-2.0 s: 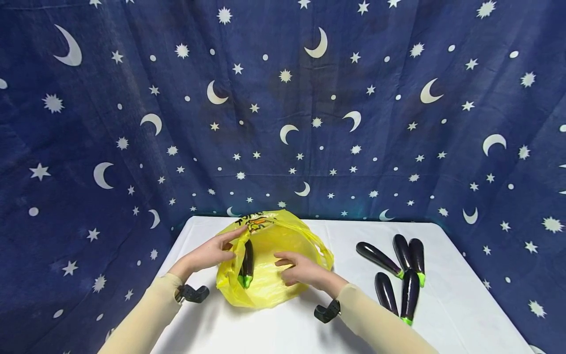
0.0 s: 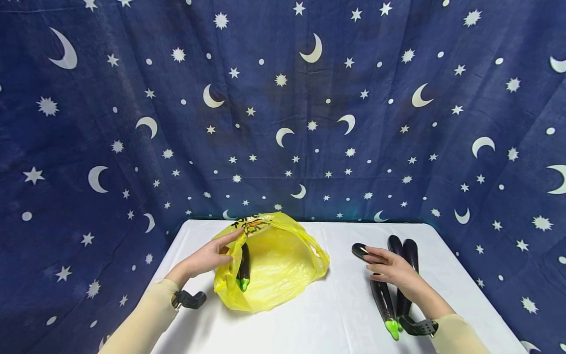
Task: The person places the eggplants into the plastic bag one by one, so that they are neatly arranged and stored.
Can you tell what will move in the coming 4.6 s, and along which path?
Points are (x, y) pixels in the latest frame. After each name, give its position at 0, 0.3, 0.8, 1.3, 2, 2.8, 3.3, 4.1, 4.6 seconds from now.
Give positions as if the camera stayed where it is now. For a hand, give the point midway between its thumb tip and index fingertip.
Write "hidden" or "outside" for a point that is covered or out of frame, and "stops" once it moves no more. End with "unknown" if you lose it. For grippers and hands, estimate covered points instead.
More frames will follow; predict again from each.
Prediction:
right hand: (369, 259) (384, 257) (403, 260) (414, 269) (416, 285) (415, 289) stops

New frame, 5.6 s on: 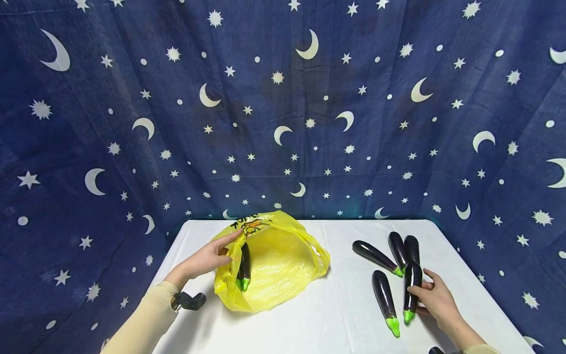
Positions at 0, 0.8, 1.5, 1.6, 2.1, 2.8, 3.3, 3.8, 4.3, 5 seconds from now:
dark purple eggplant with green stem: (411, 292) (404, 276) (382, 267) (381, 266) (369, 262) (346, 255) (324, 253) (304, 258) (287, 264) (272, 265)
right hand: (422, 280) (413, 266) (392, 256) (390, 254) (377, 250) (352, 243) (330, 241) (308, 245) (290, 252) (274, 252)

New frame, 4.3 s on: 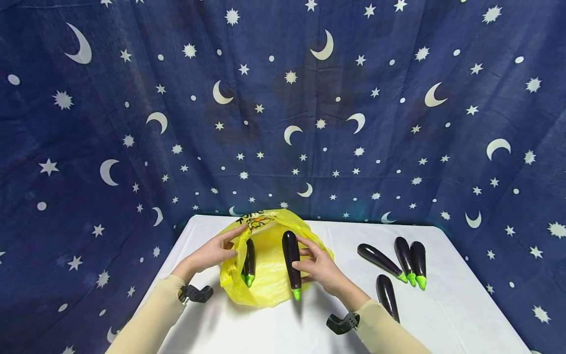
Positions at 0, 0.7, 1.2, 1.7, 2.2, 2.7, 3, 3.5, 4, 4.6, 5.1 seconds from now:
dark purple eggplant with green stem: (293, 264) (278, 263) (271, 259) (266, 252) (264, 252) (260, 253) (258, 254) stops
right hand: (296, 251) (280, 250) (273, 246) (268, 241) (266, 242) (262, 242) (259, 245) (256, 249) (259, 246) (262, 244) (265, 244)

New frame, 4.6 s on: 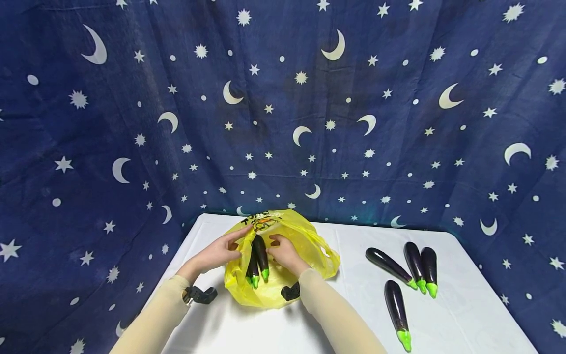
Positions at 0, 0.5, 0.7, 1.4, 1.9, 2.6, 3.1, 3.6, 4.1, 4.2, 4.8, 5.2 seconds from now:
right hand: (269, 245) (271, 245) (271, 246) (279, 253) (290, 255) (325, 243) (350, 238) (375, 236) (385, 251) (386, 256) (387, 281) (394, 290)

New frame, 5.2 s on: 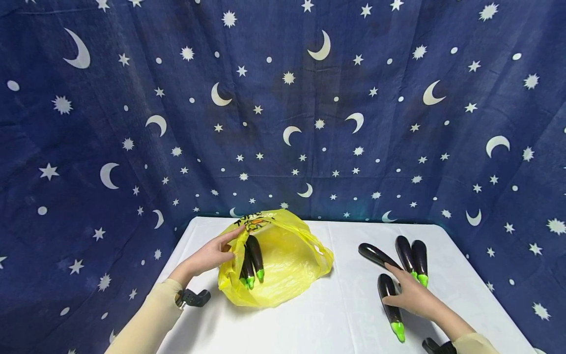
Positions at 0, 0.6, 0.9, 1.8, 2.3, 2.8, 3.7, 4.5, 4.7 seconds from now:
dark purple eggplant with green stem: (391, 306) (391, 306) (391, 306) (388, 304) (389, 306) (387, 305) (386, 303) (366, 274) (359, 271)
right hand: (386, 283) (396, 290) (397, 293) (396, 296) (395, 296) (394, 295) (390, 294) (372, 269) (365, 265)

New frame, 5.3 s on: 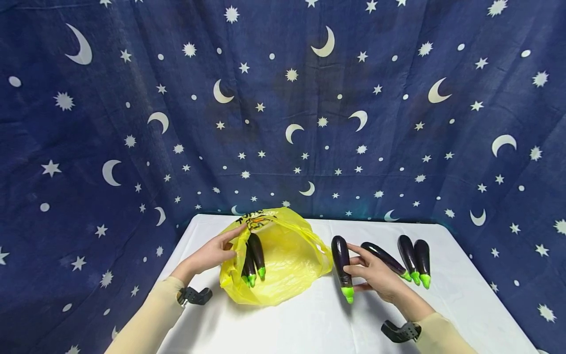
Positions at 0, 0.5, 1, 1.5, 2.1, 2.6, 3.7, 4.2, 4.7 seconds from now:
dark purple eggplant with green stem: (342, 267) (325, 265) (308, 265) (292, 266) (274, 261) (269, 255) (270, 249) stops
right hand: (348, 257) (329, 255) (311, 256) (294, 256) (276, 251) (271, 246) (272, 241) (269, 243) (267, 242)

